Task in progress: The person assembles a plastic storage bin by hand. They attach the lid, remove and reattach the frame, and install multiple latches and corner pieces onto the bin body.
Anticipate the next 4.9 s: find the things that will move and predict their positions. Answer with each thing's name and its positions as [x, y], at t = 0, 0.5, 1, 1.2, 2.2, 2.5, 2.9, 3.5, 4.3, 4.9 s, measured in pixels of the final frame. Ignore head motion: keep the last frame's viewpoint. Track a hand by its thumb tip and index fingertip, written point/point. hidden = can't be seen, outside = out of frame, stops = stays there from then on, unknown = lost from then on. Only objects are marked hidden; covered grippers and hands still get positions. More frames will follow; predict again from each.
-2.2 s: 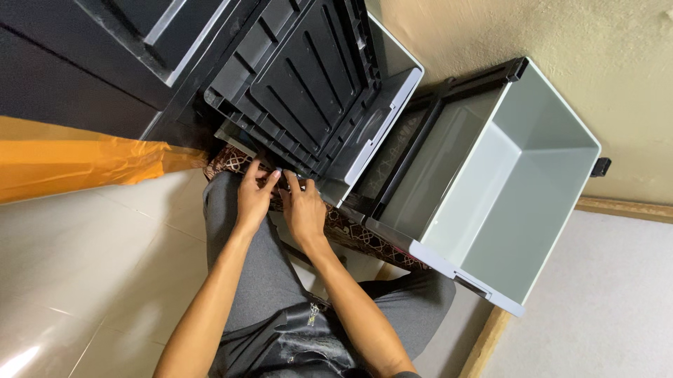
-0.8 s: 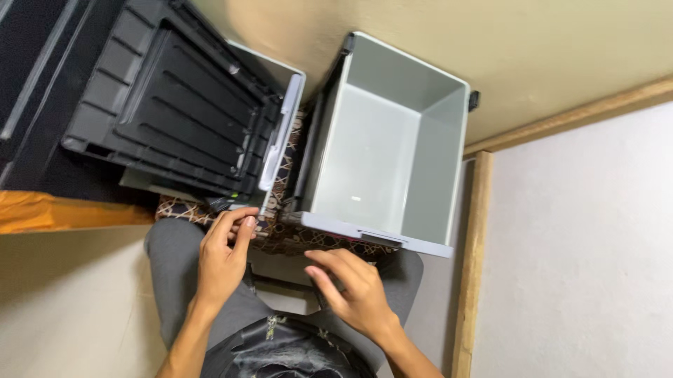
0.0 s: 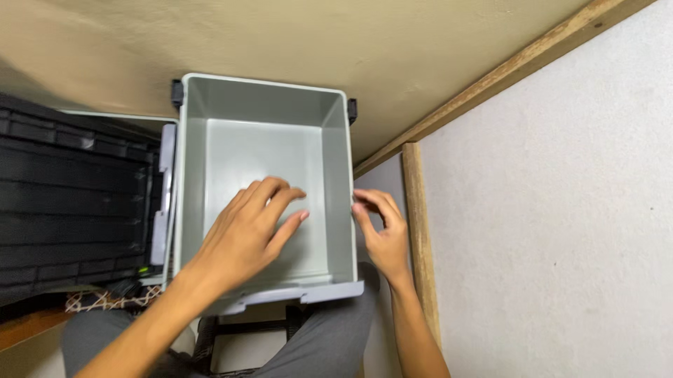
black ribbed plastic corner post: [352, 110] [352, 110] [353, 127] [354, 128] [350, 135] [348, 139] [340, 144] [337, 136] [338, 137] [339, 132]
left hand: [302, 219]/[299, 197] [352, 144]/[345, 112] [357, 151]/[349, 110] [358, 151]/[350, 112] [357, 154]/[350, 116] [356, 155]/[348, 120] [349, 156]/[341, 122] [351, 148]/[342, 117] [349, 139]/[344, 113] [349, 136]/[344, 107]
right hand: [355, 207]/[356, 193] [348, 148]/[354, 121] [344, 148]/[351, 127] [346, 149]/[352, 128] [332, 161]/[330, 149] [331, 165]/[331, 154] [322, 171]/[327, 151] [318, 163]/[327, 145] stops

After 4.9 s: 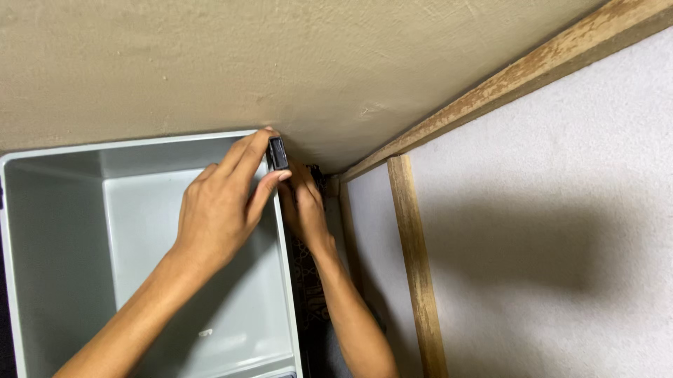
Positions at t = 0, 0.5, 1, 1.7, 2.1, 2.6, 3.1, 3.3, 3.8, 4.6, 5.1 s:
black ribbed plastic corner post: [279, 160] [276, 161] [300, 365] outside outside outside outside outside outside outside outside
left hand: [286, 178]/[268, 130] [271, 179]/[250, 132] outside/[228, 294] outside outside outside outside outside outside outside/[72, 356] [75, 356]/[87, 345]
right hand: [282, 183]/[282, 159] [295, 192]/[297, 163] outside/[325, 333] outside outside outside outside outside outside outside outside

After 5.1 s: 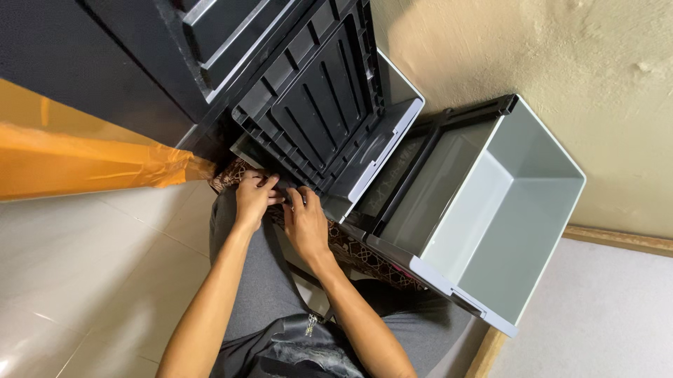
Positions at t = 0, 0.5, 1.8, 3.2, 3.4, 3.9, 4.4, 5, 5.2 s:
left hand: [275, 175]/[268, 173] [276, 180]/[271, 180] [280, 188]/[272, 181] [482, 153]/[478, 146] [472, 130]/[470, 116] [461, 132]/[465, 105] [455, 130]/[459, 113] [463, 128]/[472, 107] [452, 127]/[459, 114]
right hand: [286, 207]/[291, 188] [288, 214]/[292, 192] [296, 215]/[303, 197] [555, 174]/[575, 150] [537, 127]/[570, 94] [523, 107]/[542, 82] [522, 107]/[547, 82] [521, 111]/[549, 81] [524, 106]/[547, 83]

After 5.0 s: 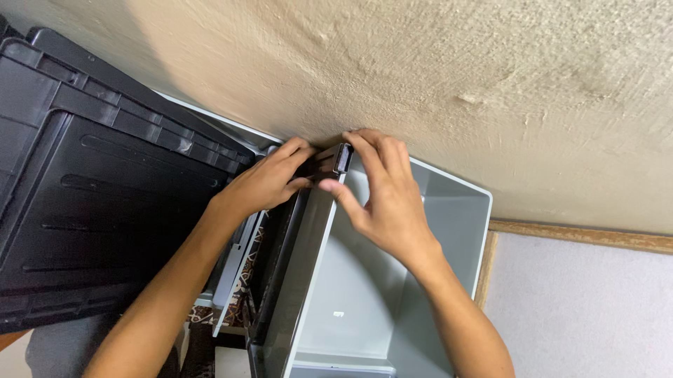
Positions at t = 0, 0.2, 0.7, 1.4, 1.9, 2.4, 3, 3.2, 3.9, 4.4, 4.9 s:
black ribbed plastic corner post: [328, 163] [330, 163] [333, 161] [328, 157] [326, 265] outside outside outside outside outside outside
left hand: [310, 185]/[315, 153] [302, 182]/[308, 161] [304, 182]/[310, 162] [311, 179]/[314, 147] [288, 331]/[271, 273] outside outside outside outside outside outside
right hand: [328, 186]/[351, 138] [334, 175]/[350, 139] [340, 173]/[354, 139] [343, 177]/[354, 135] [402, 289]/[404, 216] outside outside outside outside outside outside

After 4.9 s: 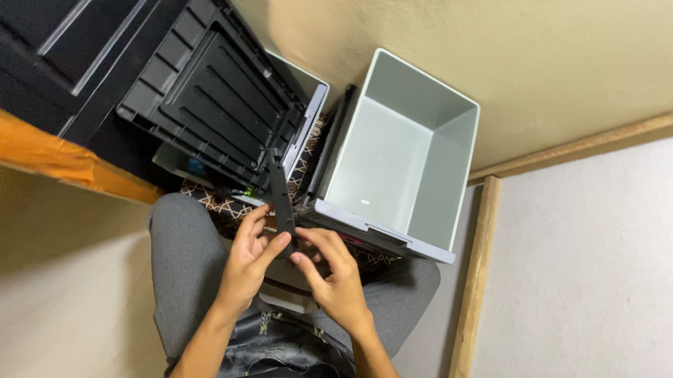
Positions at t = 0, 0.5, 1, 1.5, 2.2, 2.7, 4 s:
black ribbed plastic corner post: [282, 203] [232, 217] [201, 203] [201, 194] [200, 194] [203, 191] hidden
left hand: [283, 237]/[275, 205] [239, 233]/[239, 225] [206, 216]/[204, 207] [199, 196]/[194, 186] [196, 189]/[192, 189] [194, 194]/[184, 186] [343, 164]/[317, 155]
right hand: [294, 259]/[298, 230] [251, 258]/[254, 236] [216, 233]/[220, 214] [202, 211]/[204, 187] [197, 215]/[201, 190] [196, 214]/[199, 194] [310, 213]/[335, 191]

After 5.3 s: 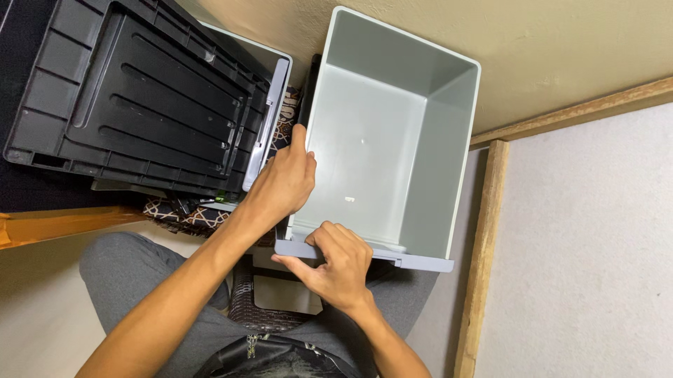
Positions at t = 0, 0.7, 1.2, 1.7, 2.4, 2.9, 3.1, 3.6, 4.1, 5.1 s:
gray-green plastic drawer bin with lavender front: [384, 142] [381, 142] [387, 141] [361, 144] [361, 150] [362, 149] [363, 148] [371, 145] [382, 145] [370, 188]
left hand: [312, 153]/[301, 142] [309, 155]/[295, 148] [360, 204]/[344, 185] [441, 287]/[423, 262] [443, 282]/[425, 267] [435, 297]/[420, 285] [435, 298]/[421, 286] [431, 291]/[425, 266] [344, 279]/[312, 255] [307, 343]/[252, 285]
right hand: [275, 259]/[314, 251] [281, 254]/[314, 243] [449, 258]/[449, 253] [455, 193]/[456, 197] [458, 195]/[458, 198] [461, 192]/[462, 197] [465, 190]/[466, 195] [460, 193]/[461, 203] [468, 205]/[459, 196] [394, 326]/[405, 311]

